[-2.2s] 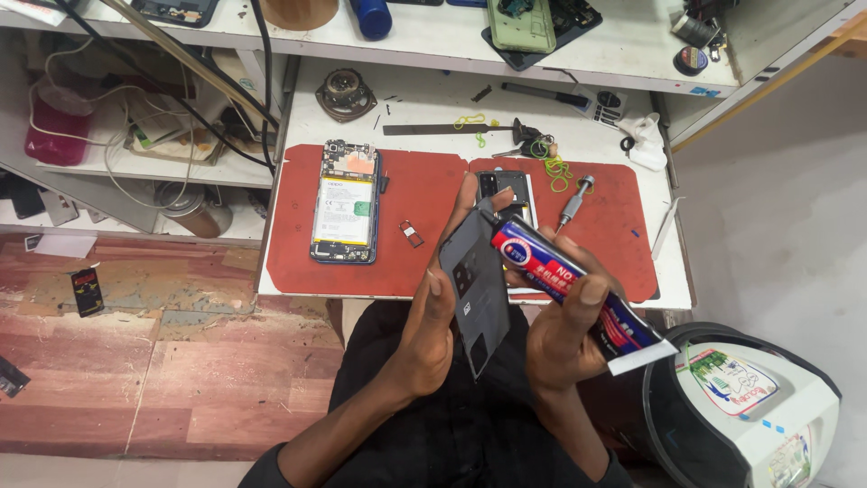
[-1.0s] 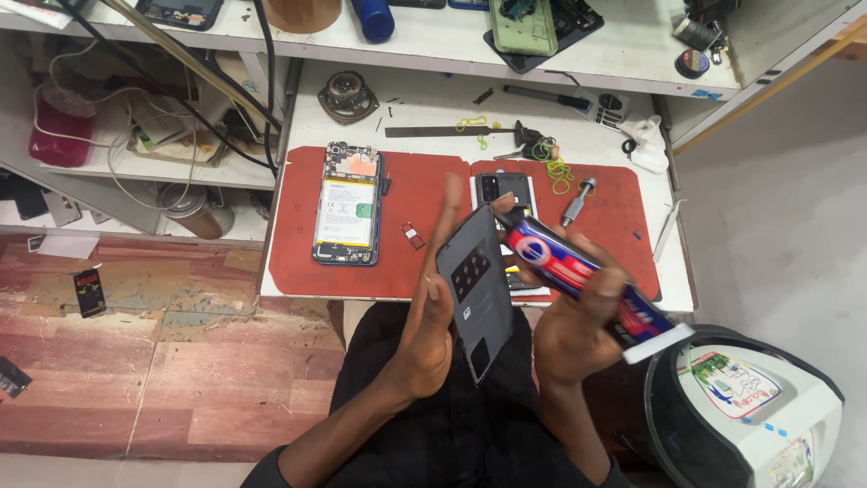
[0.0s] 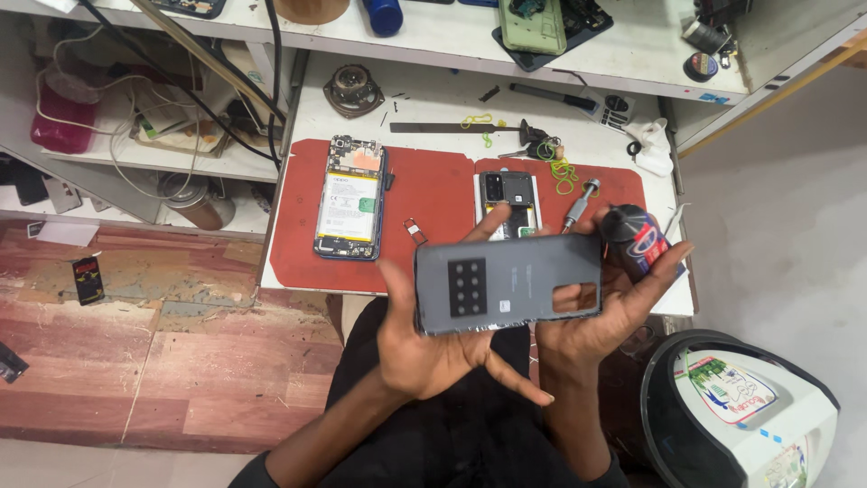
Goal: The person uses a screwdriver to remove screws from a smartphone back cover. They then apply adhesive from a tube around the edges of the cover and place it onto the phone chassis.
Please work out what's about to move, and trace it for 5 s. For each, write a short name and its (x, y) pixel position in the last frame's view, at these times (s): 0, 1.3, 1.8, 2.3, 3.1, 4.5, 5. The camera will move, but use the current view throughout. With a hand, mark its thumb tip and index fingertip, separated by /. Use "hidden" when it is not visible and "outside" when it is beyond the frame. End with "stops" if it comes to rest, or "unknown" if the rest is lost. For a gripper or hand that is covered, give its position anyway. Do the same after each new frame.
grey phone back cover: (508, 282) (470, 256) stops
blue and red adhesive tube: (639, 247) (495, 321) (495, 323) (494, 329) (505, 323) (530, 311) (530, 312)
left hand: (374, 262)/(500, 215) (439, 219)/(503, 211) (441, 223)/(503, 212) (445, 222)/(509, 210) (438, 215)/(506, 207) (431, 220)/(498, 205) (429, 219)/(497, 204)
right hand: (687, 257)/(618, 227) (494, 314)/(481, 281) (497, 318)/(481, 282) (495, 323)/(482, 285) (508, 319)/(493, 280) (535, 306)/(518, 274) (536, 302)/(519, 273)

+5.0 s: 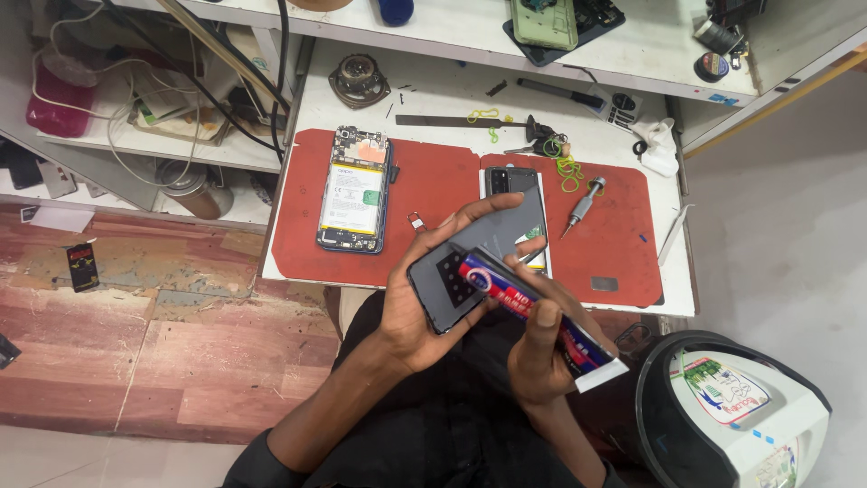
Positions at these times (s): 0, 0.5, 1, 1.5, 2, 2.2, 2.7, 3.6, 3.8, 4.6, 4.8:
grey phone back cover: (474, 253) (459, 261) (434, 257) (439, 267) (434, 269) (426, 265) (404, 255) (434, 235) (450, 237) (439, 251) (439, 253)
blue and red adhesive tube: (538, 312) (584, 283) (580, 257) (582, 276) (561, 278) (551, 270) (522, 233) (574, 273) (554, 289) (511, 301) (504, 311)
left hand: (439, 216)/(507, 202) (433, 219)/(493, 194) (393, 231)/(437, 175) (394, 254)/(427, 187) (392, 256)/(427, 189) (380, 250)/(416, 187) (361, 243)/(391, 183) (388, 196)/(443, 158) (404, 189)/(472, 155) (406, 212)/(473, 173) (410, 215)/(473, 177)
right hand: (544, 303)/(526, 272) (613, 280)/(580, 257) (612, 246)/(576, 231) (609, 260)/(567, 251) (592, 263)/(546, 254) (583, 253)/(542, 248) (554, 217)/(523, 211) (594, 273)/(561, 241) (553, 288)/(539, 250) (497, 289)/(492, 255) (492, 298)/(488, 263)

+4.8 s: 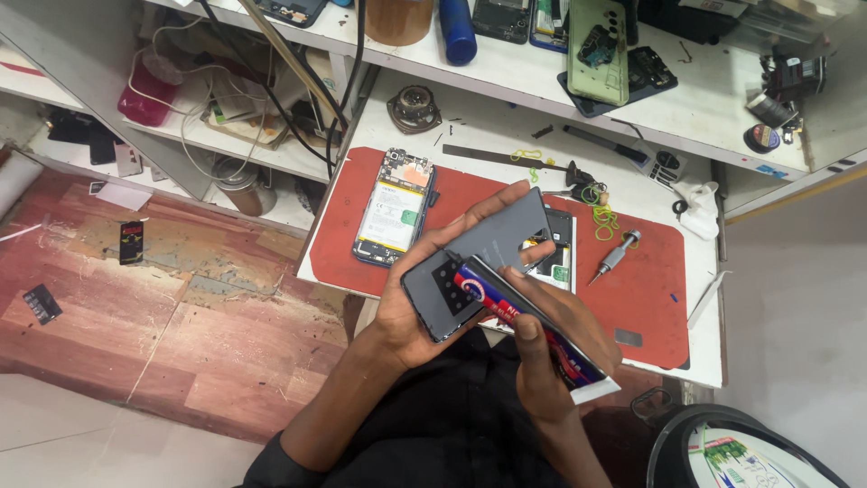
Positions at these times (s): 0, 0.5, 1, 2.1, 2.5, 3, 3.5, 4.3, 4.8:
grey phone back cover: (474, 258) (477, 262) (478, 264) (480, 269) (482, 270) (482, 276) (481, 276) (479, 280) (484, 282)
blue and red adhesive tube: (531, 324) (533, 326) (542, 325) (561, 316) (553, 327) (565, 318) (576, 314) (593, 303) (596, 308)
left hand: (452, 215)/(517, 191) (453, 218)/(521, 194) (457, 219)/(522, 195) (453, 219)/(518, 197) (460, 219)/(528, 196) (460, 222)/(531, 200) (458, 226)/(527, 202) (460, 230)/(527, 202) (466, 232)/(533, 205)
right hand: (520, 308)/(520, 275) (523, 312)/(522, 281) (533, 311)/(529, 280) (559, 296)/(551, 268) (548, 307)/(544, 278) (565, 298)/(559, 270) (577, 295)/(569, 266) (592, 287)/(584, 260) (601, 289)/(591, 263)

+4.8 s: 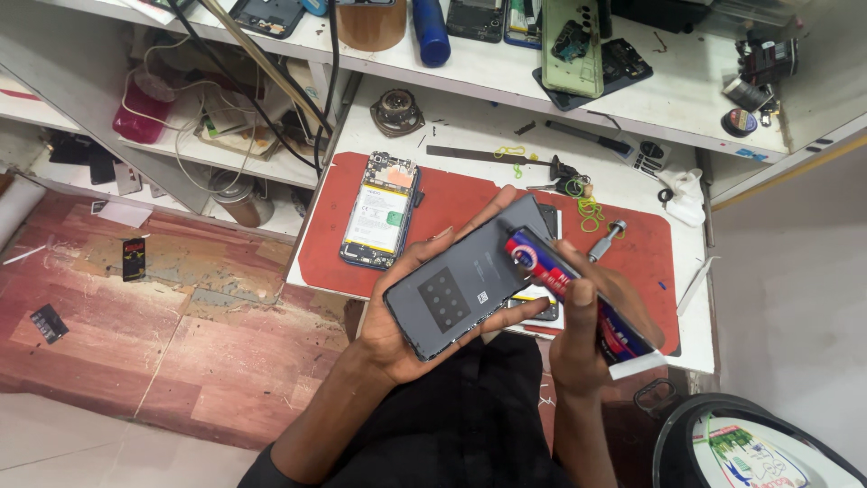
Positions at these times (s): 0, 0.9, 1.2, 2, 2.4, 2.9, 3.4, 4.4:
grey phone back cover: (465, 277) (470, 285) (471, 285) (469, 284) (465, 283) (470, 235) (462, 223) (462, 223)
blue and red adhesive tube: (578, 297) (611, 291) (616, 291) (610, 294) (675, 290) (623, 276) (482, 289) (378, 307)
left hand: (443, 227)/(510, 197) (452, 238)/(522, 205) (451, 237)/(521, 204) (450, 235)/(517, 202) (435, 239)/(507, 204) (460, 220)/(432, 175) (456, 274)/(456, 218) (353, 312)/(405, 289)
right hand: (582, 278)/(573, 253) (611, 273)/(604, 247) (619, 271)/(608, 246) (614, 273)/(605, 247) (720, 300)/(657, 261) (675, 291)/(621, 256) (489, 306)/(456, 300) (423, 190)/(414, 163)

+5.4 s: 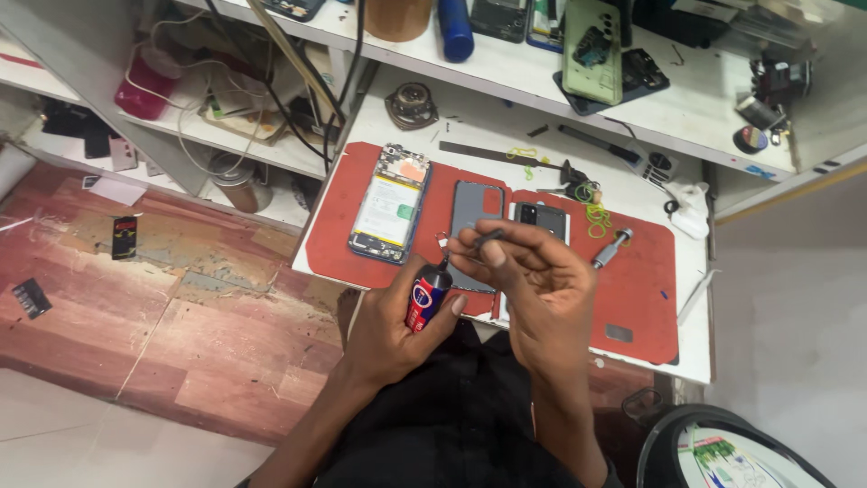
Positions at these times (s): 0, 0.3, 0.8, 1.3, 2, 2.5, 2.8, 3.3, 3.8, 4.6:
grey phone back cover: (477, 217) (477, 217) (477, 217) (477, 217) (477, 217) (477, 217) (477, 217) (477, 217) (494, 195) (487, 230)
blue and red adhesive tube: (423, 306) (428, 308) (430, 312) (430, 313) (432, 314) (427, 302) (429, 307) (463, 291) (678, 232) (659, 255)
small black tube cap: (486, 239) (480, 246) (474, 255) (478, 256) (479, 258) (478, 259) (456, 280) (461, 237) (678, 174) (654, 211)
left hand: (463, 301)/(439, 285) (467, 305)/(442, 288) (466, 308)/(439, 295) (468, 311)/(439, 293) (467, 309)/(439, 290) (446, 297)/(425, 273) (451, 301)/(432, 276) (478, 269)/(492, 246) (490, 212)/(486, 143) (470, 246)/(488, 171)
right hand: (492, 248)/(486, 223) (483, 254)/(479, 233) (478, 263)/(474, 242) (484, 263)/(478, 244) (489, 263)/(476, 241) (485, 264)/(473, 249) (460, 284)/(464, 268) (475, 330)/(473, 278) (680, 245)/(680, 247) (676, 246)/(690, 242)

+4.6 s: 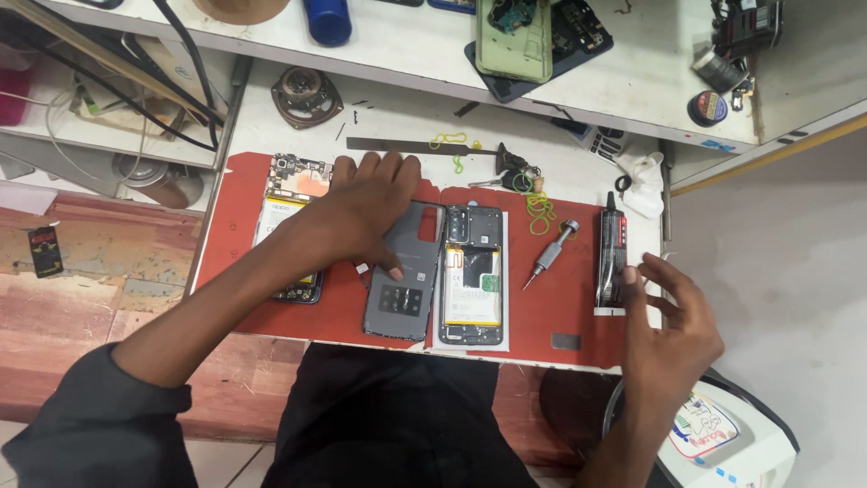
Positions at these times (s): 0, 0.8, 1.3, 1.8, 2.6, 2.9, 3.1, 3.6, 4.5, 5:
grey phone back cover: (405, 270) (486, 287) (500, 268) (529, 271) (460, 272) (453, 274) (451, 273) (457, 271) (464, 280) (464, 275)
left hand: (392, 282)/(404, 184) (471, 286)/(420, 139) (480, 267)/(426, 136) (419, 195)/(435, 199) (421, 239)/(423, 219) (432, 255)/(431, 234) (439, 264)/(431, 231) (446, 275)/(434, 226) (460, 346)/(440, 249) (446, 270)/(432, 210)
right hand: (629, 271)/(647, 260) (564, 304)/(476, 274) (561, 317)/(451, 296) (509, 317)/(546, 269) (437, 298)/(511, 284) (435, 300)/(510, 284) (432, 301)/(509, 283) (433, 304)/(506, 286) (489, 211)/(503, 238) (511, 223)/(495, 221)

